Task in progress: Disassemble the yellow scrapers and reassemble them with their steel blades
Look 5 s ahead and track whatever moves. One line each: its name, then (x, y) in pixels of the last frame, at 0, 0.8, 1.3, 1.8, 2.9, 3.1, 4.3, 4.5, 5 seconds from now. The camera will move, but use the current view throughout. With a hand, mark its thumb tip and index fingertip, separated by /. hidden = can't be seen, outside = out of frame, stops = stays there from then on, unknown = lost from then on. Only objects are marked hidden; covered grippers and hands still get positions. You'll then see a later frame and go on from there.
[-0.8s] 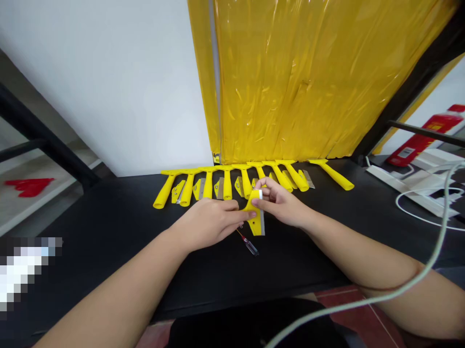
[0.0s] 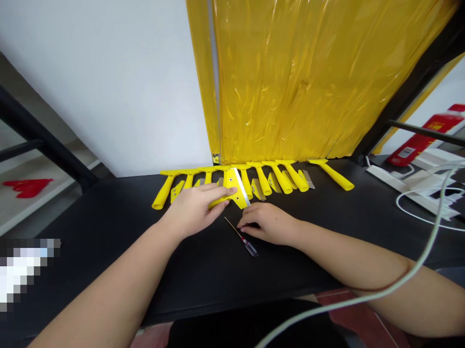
yellow scraper with steel blade: (227, 197) (236, 204) (238, 206) (238, 201) (212, 210) (212, 209) (212, 210) (211, 210) (221, 223)
left hand: (226, 202)/(235, 192) (234, 210)/(244, 199) (236, 211)/(248, 202) (235, 213)/(249, 210) (230, 192)/(219, 182) (231, 192)/(222, 183) (230, 192)/(223, 185) (231, 193)/(223, 186) (241, 209)/(237, 203)
right hand: (243, 231)/(238, 233) (248, 209)/(250, 209) (249, 204)/(254, 193) (247, 205)/(251, 200) (252, 210)/(250, 212) (254, 200)/(256, 201) (257, 220)/(255, 218) (259, 217)/(257, 220) (251, 203)/(252, 201)

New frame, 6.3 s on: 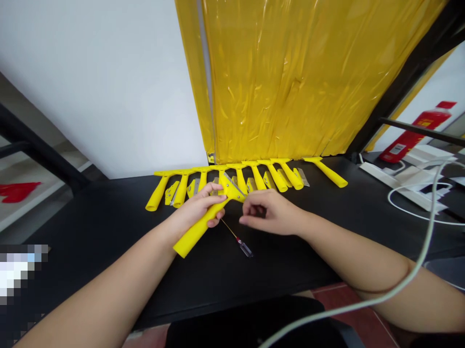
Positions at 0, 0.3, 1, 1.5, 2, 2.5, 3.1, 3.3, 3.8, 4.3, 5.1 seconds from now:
yellow scraper with steel blade: (209, 214) (205, 209) (205, 210) (205, 212) (205, 212) (202, 211) stops
small screwdriver: (238, 240) (240, 238) (260, 182) (260, 183) (260, 183) (259, 181) (259, 180) (258, 180) (259, 181) (256, 188) (265, 179)
left hand: (231, 197)/(222, 191) (222, 191)/(212, 183) (221, 190)/(212, 183) (223, 191)/(213, 185) (222, 191)/(212, 184) (219, 192)/(215, 186) (214, 188)/(213, 184) stops
right hand: (240, 223)/(247, 220) (250, 243)/(252, 241) (265, 186)/(266, 185) (263, 187)/(264, 186) (263, 186)/(265, 185) (262, 185)/(266, 182) (262, 183)/(266, 180) (262, 182)/(267, 179) (262, 183)/(267, 182) (257, 190)/(258, 190) (272, 177)/(272, 176)

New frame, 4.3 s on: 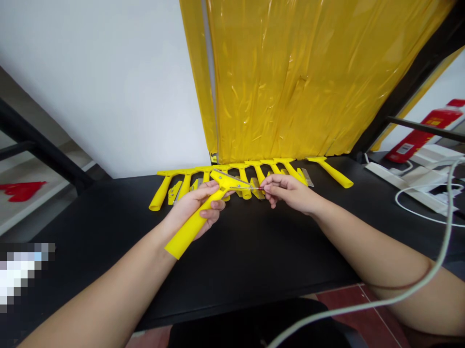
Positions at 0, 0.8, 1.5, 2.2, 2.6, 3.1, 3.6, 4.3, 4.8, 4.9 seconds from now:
yellow scraper with steel blade: (202, 214) (203, 212) (203, 213) (206, 214) (212, 216) (213, 215) stops
small screwdriver: (260, 189) (269, 179) (266, 180) (265, 181) (262, 183) stops
left hand: (219, 188)/(217, 184) (217, 188)/(216, 183) (220, 188)/(216, 183) (224, 191)/(215, 184) (231, 193)/(219, 186) stops
right hand: (261, 190)/(262, 190) (276, 177)/(276, 177) (272, 180)/(272, 179) (271, 181)/(272, 180) (268, 188)/(267, 184) (263, 189)/(265, 185) (263, 184)/(267, 191) (263, 189)/(266, 185) (263, 184)/(267, 191) (265, 180)/(268, 196)

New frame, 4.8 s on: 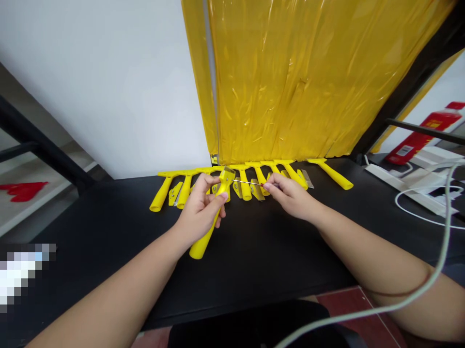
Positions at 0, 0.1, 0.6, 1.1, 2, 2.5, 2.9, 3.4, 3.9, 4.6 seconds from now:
small screwdriver: (260, 185) (262, 186) (260, 188) (259, 184) (256, 189) (257, 188) (258, 186) (258, 185) (260, 187) (253, 192)
right hand: (264, 186)/(268, 193) (266, 182)/(269, 197) (260, 188)/(272, 201) (263, 189)/(267, 198) (262, 187)/(265, 201) (259, 194)/(259, 192) (261, 195)/(260, 186) (264, 185)/(266, 193) (265, 184)/(268, 194) (257, 189)/(269, 203)

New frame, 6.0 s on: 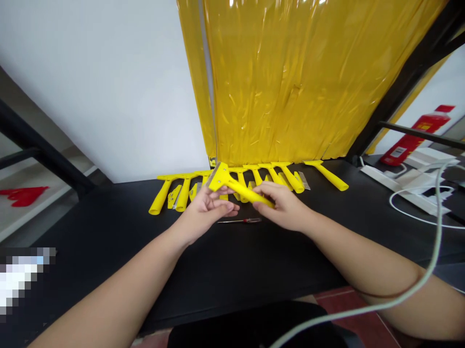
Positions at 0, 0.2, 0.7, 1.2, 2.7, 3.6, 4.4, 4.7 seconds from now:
yellow scraper with steel blade: (241, 189) (277, 168) (307, 176) (305, 172) (306, 177) stops
yellow scraper handle: (289, 176) (289, 176) (289, 176) (289, 176) (240, 193) (215, 208) stops
steel blade: (304, 181) (304, 181) (304, 181) (304, 181) (304, 181) hidden (301, 223) (271, 209)
yellow blade cover plate: (298, 178) (298, 178) (298, 178) (298, 178) (298, 178) (298, 180) (286, 210) (269, 215)
left hand: (233, 204)/(227, 191) (235, 209)/(230, 198) (237, 215)/(233, 211) (238, 217)/(236, 215) (240, 211)/(241, 201) (223, 191)/(224, 202) (225, 194)/(226, 206) (225, 194)/(225, 206)
right hand: (254, 204)/(252, 202) (283, 178)/(283, 176) (305, 176)/(309, 180) (303, 176)/(309, 179) (252, 209)/(252, 202) (299, 181)/(301, 184) (292, 216)/(294, 222) (282, 221)/(278, 225)

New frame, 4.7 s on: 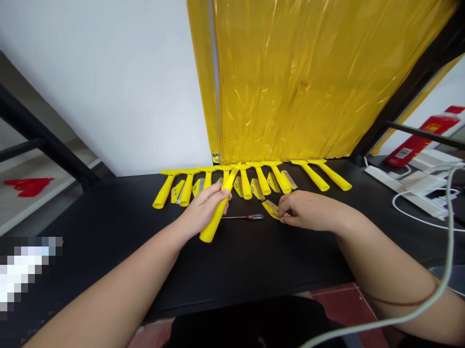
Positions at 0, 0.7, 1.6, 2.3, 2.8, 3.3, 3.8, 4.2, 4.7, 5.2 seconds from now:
small screwdriver: (245, 217) (242, 227) (282, 228) (285, 224) stops
yellow scraper handle: (219, 206) (220, 207) (220, 203) (222, 198) (220, 193) (220, 193) (221, 196) (223, 198) (229, 203) (230, 205)
steel blade: (273, 206) (235, 215) (244, 215) (240, 215) (247, 204) (263, 180) (261, 177) (264, 176) (260, 185) (259, 184)
yellow blade cover plate: (271, 212) (242, 221) stops
left hand: (229, 190)/(228, 202) (231, 192)/(229, 203) (230, 194)/(223, 204) (231, 199)/(222, 203) (227, 195)/(219, 198) (227, 196)/(218, 198) (229, 198)/(221, 200) (230, 201)/(223, 202) (235, 209)/(228, 208) (235, 211)/(227, 210)
right hand: (283, 218)/(279, 222) (254, 228)/(248, 228) (290, 229)/(286, 222) (255, 217)/(247, 214) (255, 208)/(252, 204) (262, 188)/(268, 185) (264, 188)/(265, 180) (265, 185)/(268, 180) (264, 188)/(267, 186) (259, 198)/(270, 195)

